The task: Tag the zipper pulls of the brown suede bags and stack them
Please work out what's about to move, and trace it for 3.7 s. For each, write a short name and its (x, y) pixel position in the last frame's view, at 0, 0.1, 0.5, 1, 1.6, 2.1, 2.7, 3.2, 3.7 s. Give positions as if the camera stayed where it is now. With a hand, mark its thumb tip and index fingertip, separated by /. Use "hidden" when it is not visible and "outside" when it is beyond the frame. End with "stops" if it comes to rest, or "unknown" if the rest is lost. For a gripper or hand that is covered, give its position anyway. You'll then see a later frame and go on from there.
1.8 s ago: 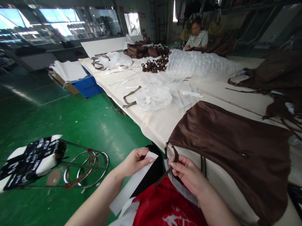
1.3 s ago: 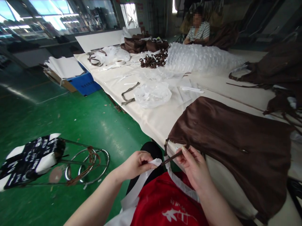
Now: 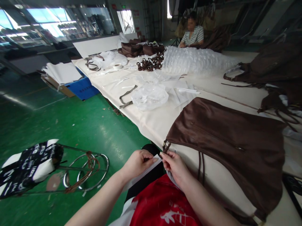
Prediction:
brown suede bag: (229, 141) (230, 141) (233, 141) (235, 141) (235, 139) (233, 139) stops
white paper sleeve: (142, 173) (143, 171) (143, 178) (145, 174) (151, 169) (152, 170) (154, 164) (153, 165) (165, 149)
left hand: (157, 159)/(152, 167) (158, 157)/(153, 166) (163, 157)/(155, 166) (166, 148)/(159, 156) (168, 145)/(163, 153) (170, 142)/(166, 150) (170, 142)/(165, 150) (169, 142)/(168, 148) (167, 144)/(165, 148)
right hand: (161, 153)/(163, 159) (161, 153)/(164, 160) (171, 143)/(168, 147) (171, 144)/(173, 152) (177, 142)/(178, 148) (173, 147)/(169, 146) (175, 149)/(172, 144) (172, 144)/(171, 146) (170, 143)/(170, 149)

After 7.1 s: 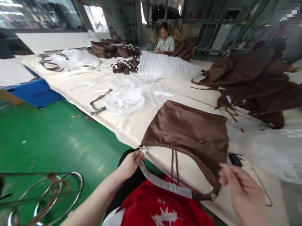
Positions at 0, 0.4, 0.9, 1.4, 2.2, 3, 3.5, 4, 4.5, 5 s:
brown suede bag: (191, 135) (187, 134) (185, 133) (186, 135) (186, 136) (183, 138) (185, 136) (194, 109) (192, 141) (195, 142)
white paper sleeve: (143, 151) (141, 158) (141, 158) (120, 194) (108, 180) (129, 185) (189, 220) stops
left hand: (146, 153)/(143, 161) (141, 161)/(141, 168) (140, 157)/(139, 168) (140, 166)/(137, 172) (136, 172)/(139, 169) (141, 166)/(139, 176) (155, 140)/(150, 139) (219, 133)/(216, 120) (211, 180)/(217, 174) (185, 186)/(198, 179)
right hand: (225, 172)/(222, 170) (140, 158)/(141, 163) (140, 161)/(142, 166) (139, 166)/(138, 170) (139, 162)/(141, 172) (142, 170)/(148, 181) (177, 183)/(178, 188) (261, 196)/(250, 199) outside/(299, 183) (195, 208)/(186, 215)

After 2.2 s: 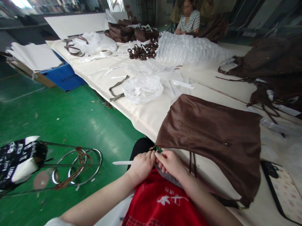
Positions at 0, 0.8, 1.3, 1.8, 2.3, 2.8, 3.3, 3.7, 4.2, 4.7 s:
brown suede bag: (212, 133) (209, 135) (212, 133) (243, 102) (223, 140) (238, 144) (210, 134) (218, 134) (225, 134) (225, 134)
white paper sleeve: (126, 163) (147, 172) (211, 221) stops
white paper sleeve: hidden hidden hidden hidden hidden (217, 216) (173, 165) (160, 163) (163, 172) (160, 172)
left hand: (152, 161)/(155, 158) (159, 156)/(157, 165) (177, 133)/(169, 131) (273, 137)/(267, 119) (242, 187)/(250, 181) (223, 192)/(238, 188) (193, 146)/(183, 148) (183, 143)/(174, 143) (190, 161)/(181, 163) (189, 165)/(182, 166)
right hand: (156, 152)/(157, 161) (161, 161)/(165, 171) (199, 181)/(197, 185) outside/(298, 221) outside (229, 216)/(220, 223) (215, 139)/(215, 137) (214, 157)/(208, 161) (220, 167)/(210, 162) (228, 165)/(225, 160)

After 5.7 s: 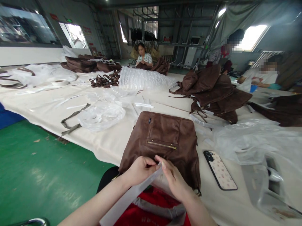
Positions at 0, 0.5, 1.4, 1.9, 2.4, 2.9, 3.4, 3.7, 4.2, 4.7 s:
white paper sleeve: (131, 195) (144, 184) (148, 177) (147, 179) (152, 175) (152, 174) (152, 175) (155, 175) (154, 171) (164, 161)
left hand: (161, 166)/(153, 177) (166, 161)/(155, 168) (168, 160)/(157, 166) (169, 155)/(162, 163) (171, 152)/(166, 160) (170, 153)/(165, 161) (172, 150)/(166, 159) (174, 149)/(169, 158) (171, 155)/(170, 161) (173, 153)/(173, 157)
right hand: (164, 164)/(157, 157) (180, 151)/(169, 152) (178, 152)/(169, 152) (181, 154)/(178, 145) (181, 154)/(177, 148) (181, 153)/(176, 149) (179, 153)/(175, 150) stops

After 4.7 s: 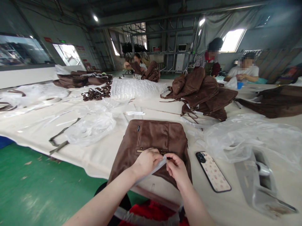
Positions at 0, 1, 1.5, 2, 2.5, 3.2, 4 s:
white paper sleeve: (153, 169) (162, 158) (159, 158) (160, 159) (160, 161) (151, 168) (162, 157)
right hand: (165, 159)/(164, 157) (168, 158)/(166, 155) (163, 160)/(163, 160) (162, 160)/(164, 163) (164, 160)/(166, 164) (167, 159)/(166, 155) (163, 157)/(162, 163)

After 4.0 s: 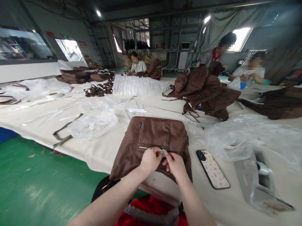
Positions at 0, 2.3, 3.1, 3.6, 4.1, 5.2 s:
white paper sleeve: (164, 153) (164, 153) (163, 153) (163, 153) (163, 155) (146, 186)
left hand: (161, 152)/(162, 156) (162, 155)/(161, 159) (165, 159)/(160, 160) (162, 158)/(160, 161) (162, 157)/(160, 165) (162, 160)/(157, 167)
right hand: (165, 153)/(164, 159) (164, 150)/(166, 158) (295, 197)/(286, 199) (290, 215)/(284, 219) (238, 190)/(237, 190) (162, 162)/(160, 164)

